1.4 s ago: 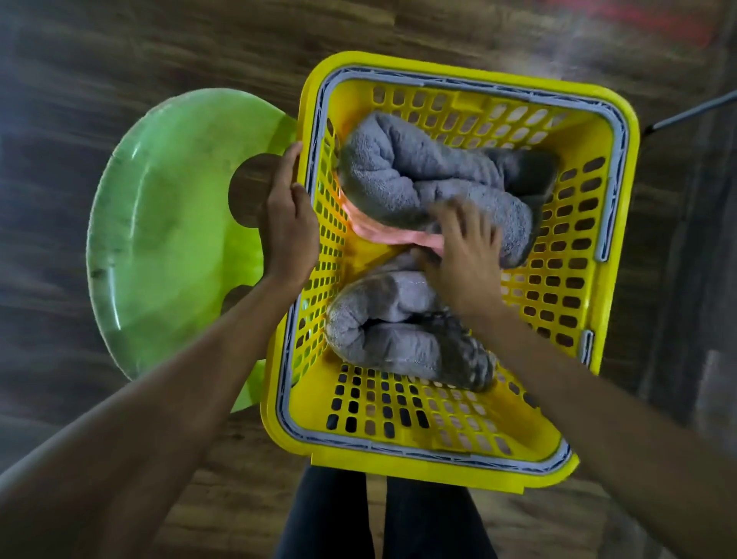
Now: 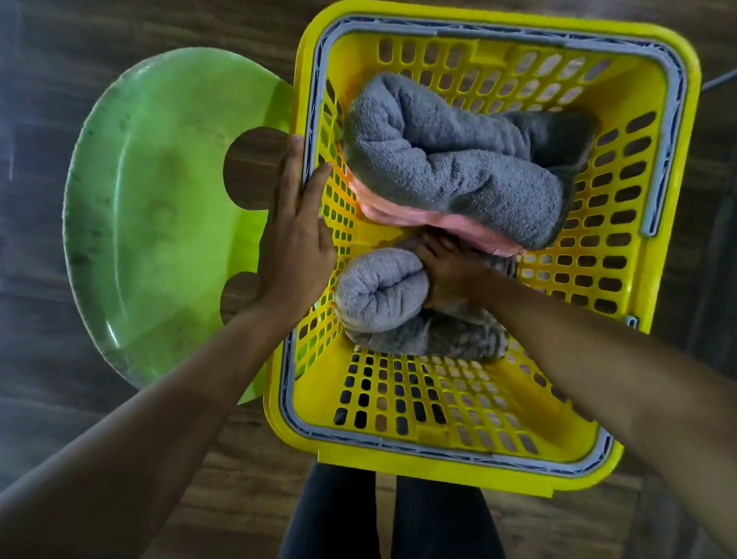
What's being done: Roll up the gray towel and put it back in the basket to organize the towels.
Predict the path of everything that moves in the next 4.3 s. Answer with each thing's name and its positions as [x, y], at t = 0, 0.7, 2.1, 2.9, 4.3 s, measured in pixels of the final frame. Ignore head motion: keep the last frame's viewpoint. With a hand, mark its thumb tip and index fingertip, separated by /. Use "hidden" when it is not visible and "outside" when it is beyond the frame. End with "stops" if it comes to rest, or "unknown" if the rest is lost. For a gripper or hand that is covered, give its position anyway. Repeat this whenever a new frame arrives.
light gray rolled towel: [409, 300] [409, 307] [416, 315] [416, 315] [418, 301]
left hand: [314, 215]/[324, 158] [314, 216]/[330, 167] [315, 221]/[336, 184] [315, 220]/[336, 189] [313, 219]/[335, 191]
right hand: [412, 309]/[413, 250] [418, 332]/[427, 263] [417, 346]/[435, 289] [431, 345]/[440, 272] [405, 345]/[421, 256]

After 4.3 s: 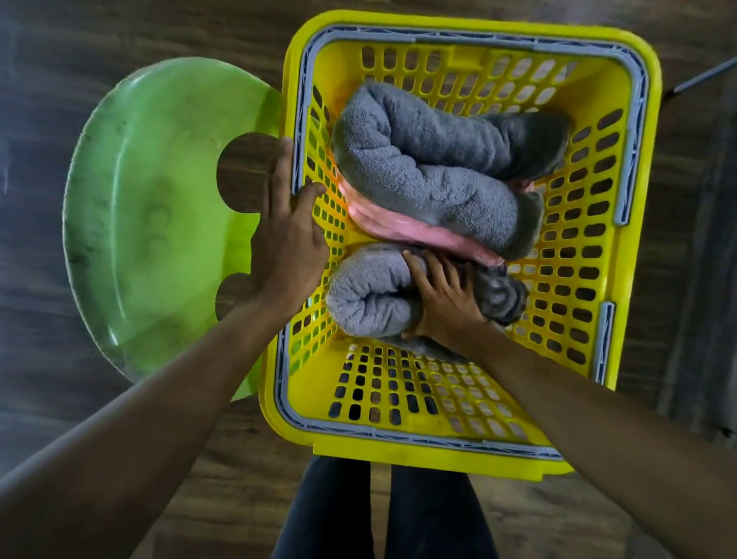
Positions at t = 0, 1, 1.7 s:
fluffy dark gray rolled towel: [443, 167] [444, 204] [423, 295]
left hand: [305, 219]/[325, 192] [297, 219]/[289, 173] [309, 252]/[289, 190]
right hand: [398, 341]/[411, 255] [433, 238]/[458, 156] [420, 330]/[431, 261]

